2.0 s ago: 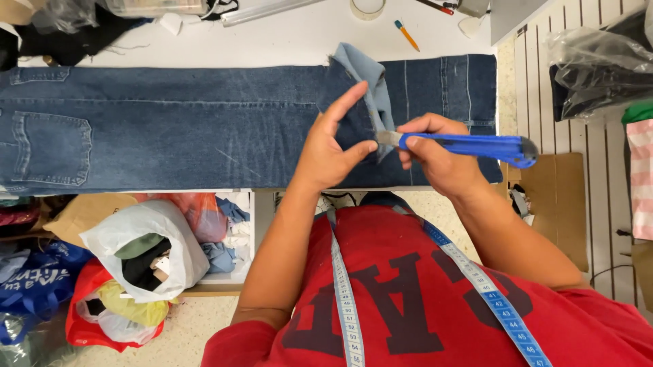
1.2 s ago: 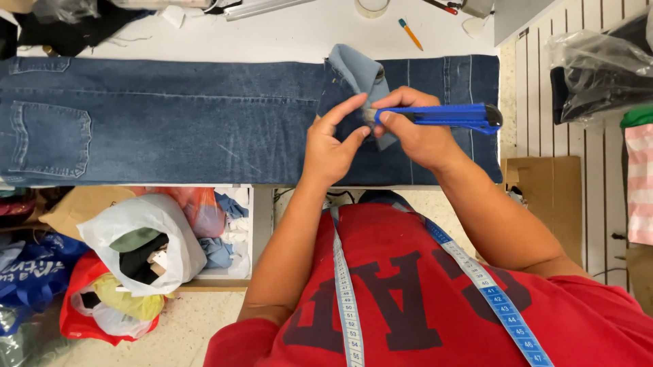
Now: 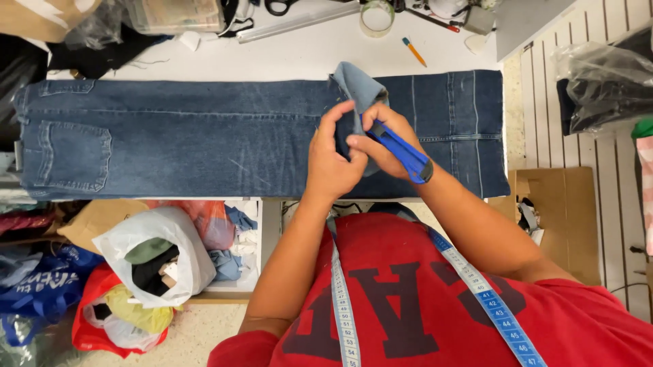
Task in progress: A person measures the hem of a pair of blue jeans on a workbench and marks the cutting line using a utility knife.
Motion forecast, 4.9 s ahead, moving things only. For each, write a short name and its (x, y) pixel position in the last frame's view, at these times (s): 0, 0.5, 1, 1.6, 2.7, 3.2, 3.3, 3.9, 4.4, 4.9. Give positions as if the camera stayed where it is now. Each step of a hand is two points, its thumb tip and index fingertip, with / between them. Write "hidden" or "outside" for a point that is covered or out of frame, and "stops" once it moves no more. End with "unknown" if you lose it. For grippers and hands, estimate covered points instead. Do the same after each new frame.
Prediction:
blue denim jeans: (263, 139) (256, 136) (276, 133) (281, 134) (294, 151) (288, 145) (288, 144) (290, 139) stops
blue utility knife: (398, 149) (388, 140) (425, 115) (545, 136) (520, 145) (504, 144) (500, 143) (507, 147) (504, 155) (507, 147)
left hand: (357, 148)/(351, 101) (357, 147)/(344, 158) (373, 139)/(385, 154) (408, 155)/(406, 161) (427, 143)/(400, 169) (425, 141)/(399, 167) (423, 140)/(399, 166) (422, 147)/(393, 170) (422, 148)/(400, 175) (421, 160)/(407, 173)
right hand: (351, 138)/(364, 128) (345, 128)/(362, 121) (392, 98)/(408, 90) (486, 145)/(470, 133) (468, 138)/(482, 119) (446, 144)/(459, 126) (445, 143)/(455, 126) (463, 146)/(469, 131) (449, 152)/(464, 146) (453, 145)/(463, 135)

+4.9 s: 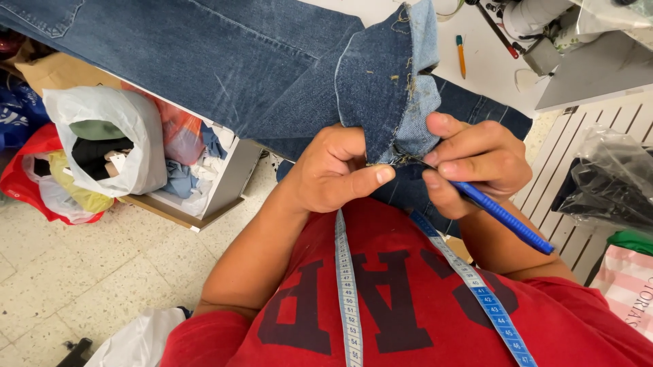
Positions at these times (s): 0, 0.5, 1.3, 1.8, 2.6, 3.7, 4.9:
blue denim jeans: (255, 69) (258, 72) (255, 67) (247, 77) (249, 76) (241, 85) (248, 72)
blue utility knife: (484, 203) (493, 204) (474, 166) (387, 161) (433, 201) (460, 217) (471, 166)
left hand: (388, 171)/(370, 178) (382, 193)/(350, 194) (354, 158)/(324, 166) (338, 117)/(349, 139) (331, 103)/(346, 129) (351, 190)/(348, 205) (341, 154)/(341, 166)
right hand: (432, 172)/(447, 167) (451, 178)/(466, 173) (448, 114)/(438, 104) (351, 111)/(362, 115) (381, 148)/(374, 124) (406, 189)/(424, 182) (451, 128)/(438, 110)

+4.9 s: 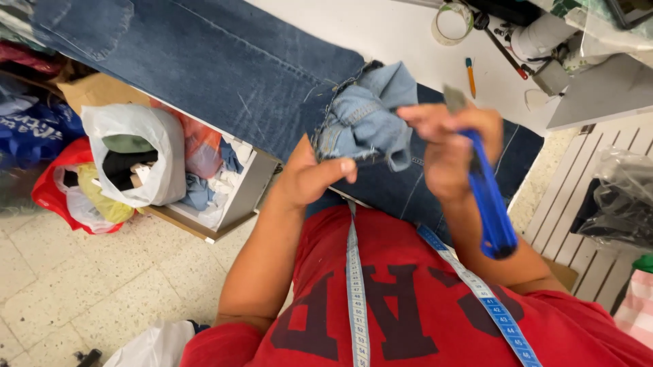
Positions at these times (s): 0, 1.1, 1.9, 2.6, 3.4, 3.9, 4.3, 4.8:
blue utility knife: (482, 178) (423, 156) (482, 201) (449, 210) (487, 223) (504, 228) (434, 151) (458, 155)
left hand: (356, 166)/(356, 176) (367, 125)/(352, 148) (356, 131)/(366, 152) (376, 148)/(383, 167) (371, 208)/(374, 221) (363, 209)/(366, 222) (371, 128)/(359, 152) (383, 152)/(339, 157)
right hand: (462, 142)/(449, 125) (376, 106)/(394, 114) (416, 172)/(397, 155) (391, 166)/(402, 168) (430, 196)/(440, 193) (426, 207)/(431, 207) (375, 110)/(393, 113) (401, 103)/(425, 113)

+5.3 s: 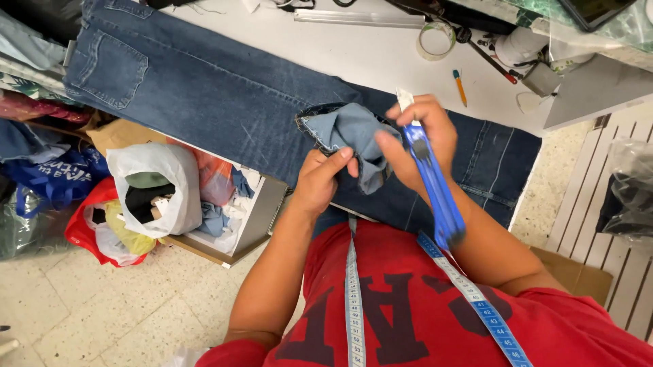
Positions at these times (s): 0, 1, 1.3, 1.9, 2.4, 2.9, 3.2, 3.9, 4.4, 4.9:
blue denim jeans: (281, 118) (273, 122) (275, 123) (282, 121) (282, 117) (276, 117) (270, 117) (267, 119) (266, 119) (276, 119)
blue utility knife: (431, 173) (454, 205) (451, 209) (405, 155) (425, 158) (419, 158) (442, 204) (445, 196) (446, 200) (429, 153)
left hand: (351, 148)/(361, 170) (362, 177)/(365, 201) (360, 183)/(366, 202) (367, 145)/(372, 168) (367, 150)/(350, 161) (351, 132)/(362, 160) (343, 131)/(359, 155) (357, 158)/(357, 185) (353, 169)/(355, 194) (354, 142)/(357, 162)
right hand: (376, 133)/(403, 126) (403, 173)/(416, 170) (395, 176)/(408, 176) (370, 115)/(396, 116) (373, 114)/(400, 117) (369, 117)/(397, 114) (380, 164)/(364, 154) (386, 164)/(395, 165) (385, 168)/(394, 172) (369, 125)/(390, 125)

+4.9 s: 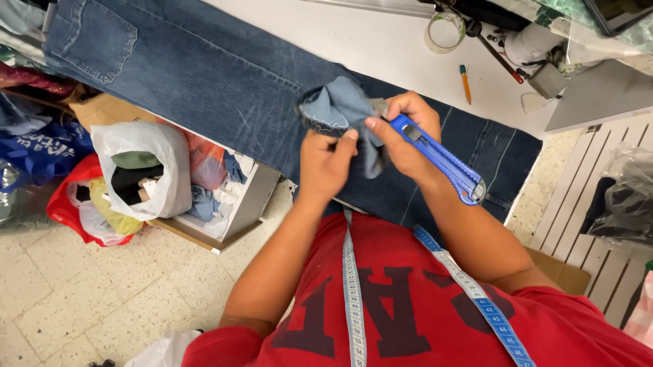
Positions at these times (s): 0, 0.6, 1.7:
blue denim jeans: (273, 106) (269, 108) (256, 105)
blue utility knife: (431, 151) (427, 170) (439, 199)
left hand: (355, 136)/(356, 156) (366, 144)/(365, 177) (349, 165)/(340, 192)
right hand: (370, 118)/(392, 119) (376, 118)/(399, 128) (388, 176)/(397, 174)

